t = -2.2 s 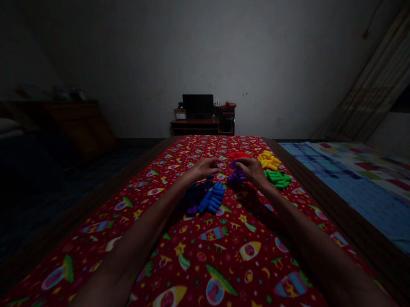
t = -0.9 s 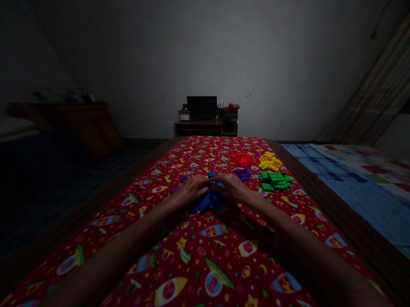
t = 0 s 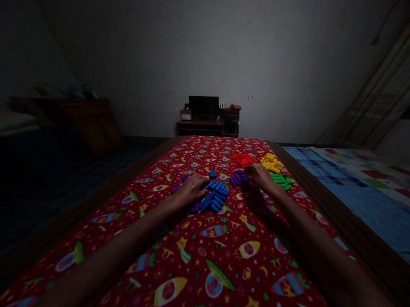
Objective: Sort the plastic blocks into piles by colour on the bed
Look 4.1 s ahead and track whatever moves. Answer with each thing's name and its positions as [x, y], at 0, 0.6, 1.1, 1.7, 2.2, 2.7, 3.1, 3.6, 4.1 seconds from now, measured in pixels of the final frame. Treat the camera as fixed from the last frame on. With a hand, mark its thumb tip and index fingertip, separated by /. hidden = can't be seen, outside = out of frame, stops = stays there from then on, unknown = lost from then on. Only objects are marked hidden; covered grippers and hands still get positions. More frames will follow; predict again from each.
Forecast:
purple plastic block: [195, 208] [195, 208] [195, 208] [195, 208] [195, 208] hidden hidden hidden [201, 181]
left hand: [206, 190]/[210, 182] [214, 177]/[213, 172] [215, 175]/[214, 173] [199, 196]/[198, 193] [202, 185]/[205, 182] [212, 185]/[214, 171] [215, 191]/[221, 174] [199, 213]/[204, 205] [203, 179]/[203, 178]
right hand: [248, 174]/[245, 177] [217, 186]/[211, 180] [216, 181]/[211, 178] [248, 174]/[242, 173] [218, 183]/[213, 180] [213, 185]/[208, 179] [222, 181]/[217, 176] [241, 167]/[238, 169] [239, 166]/[239, 174]

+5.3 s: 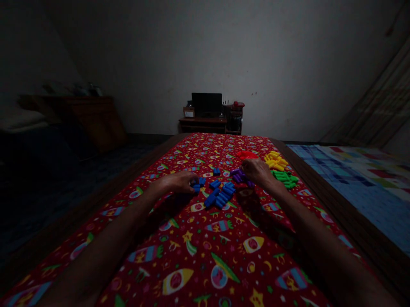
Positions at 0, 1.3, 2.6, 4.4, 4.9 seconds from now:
blue plastic blocks: [221, 195] [221, 195] [221, 195] hidden [199, 198]
left hand: [194, 191]/[197, 186] [185, 190]/[191, 182] [186, 200]/[186, 198] [206, 176]/[208, 169] [218, 175]/[222, 179]
right hand: [244, 167]/[243, 168] [247, 181]/[239, 180] [247, 170]/[237, 169] unknown

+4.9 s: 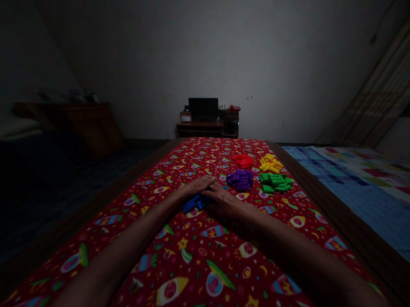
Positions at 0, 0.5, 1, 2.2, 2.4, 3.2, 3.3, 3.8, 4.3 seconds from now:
blue plastic blocks: [195, 203] [207, 200] [205, 196] [203, 198] [206, 197] [202, 198] [202, 198] [202, 198] [206, 197]
left hand: [214, 180]/[218, 183] [210, 206]/[212, 195] [207, 200]/[206, 201] [194, 212]/[201, 195] [202, 204]/[206, 190] [218, 214]/[219, 211] [218, 214]/[219, 211] [222, 231]/[226, 227] [200, 203]/[202, 197]
right hand: [207, 206]/[199, 196] [218, 207]/[211, 203] [268, 205]/[273, 213] [265, 199]/[271, 208] [247, 211]/[242, 206] [276, 197]/[275, 200] [275, 200]/[278, 208] [237, 231]/[229, 221] [267, 208]/[257, 210]

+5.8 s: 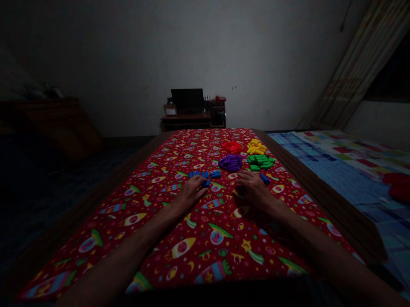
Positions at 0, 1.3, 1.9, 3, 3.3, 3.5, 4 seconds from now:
blue plastic blocks: [201, 177] [257, 183] stops
blue plastic block: [216, 174] [216, 174] [216, 174] [216, 174] [216, 174] [216, 174] [208, 177]
left hand: [208, 189]/[208, 184] [202, 181]/[203, 179] [204, 184]/[203, 177] [215, 189]/[218, 187] [204, 183]/[209, 179] [200, 181]/[205, 177] [196, 182]/[203, 180]
right hand: [241, 186]/[232, 185] [213, 203]/[206, 194] [262, 190]/[258, 191] [272, 179]/[267, 178] [264, 185]/[264, 189] [265, 178]/[263, 183] [214, 176]/[212, 177]

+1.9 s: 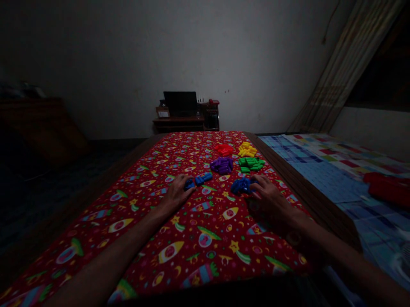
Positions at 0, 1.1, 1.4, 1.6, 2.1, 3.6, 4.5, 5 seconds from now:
blue plastic block: [207, 177] [207, 177] [207, 177] [207, 177] [199, 180] [211, 176] hidden hidden
left hand: [195, 187]/[194, 181] [204, 192]/[208, 190] [195, 187]/[200, 182] [190, 184]/[196, 181] [186, 186]/[194, 184] [182, 185]/[188, 179] [185, 185]/[191, 182] [184, 185]/[190, 183]
right hand: [251, 192]/[248, 193] [259, 181]/[255, 180] [253, 187]/[253, 191] [254, 180]/[252, 185] [205, 180]/[203, 180] [212, 182]/[207, 176] [271, 144]/[269, 154] [265, 163]/[266, 172]

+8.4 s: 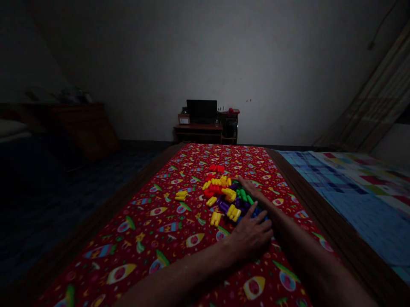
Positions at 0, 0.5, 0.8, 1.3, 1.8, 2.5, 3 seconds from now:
red plastic blocks: [213, 190] [214, 173] [214, 173] [214, 173] [203, 177] [183, 188] [177, 181]
yellow plastic blocks: [222, 191] [177, 199] [192, 179] [161, 202] [163, 203] [169, 191] [171, 184]
green plastic blocks: [244, 198] [200, 184] [203, 192] [183, 185] [187, 186] [173, 199] [177, 191]
purple plastic blocks: [231, 205] [190, 187] [206, 210] [183, 214] [195, 189] [179, 214] [164, 242]
blue plastic blocks: [258, 213] [215, 213] [184, 212] [193, 232] [165, 217] [157, 220] [164, 221]
left hand: [270, 237]/[271, 235] [203, 214]/[209, 206] [187, 209]/[189, 195] [191, 220]/[192, 198] [207, 220]/[206, 208] [153, 200]/[158, 190] [166, 184]/[169, 179]
right hand: [239, 175]/[230, 180] [203, 163]/[192, 170] [228, 198]/[225, 192] [191, 177]/[187, 177] [202, 164]/[201, 169] [193, 173]/[186, 176] [174, 201]/[176, 190]

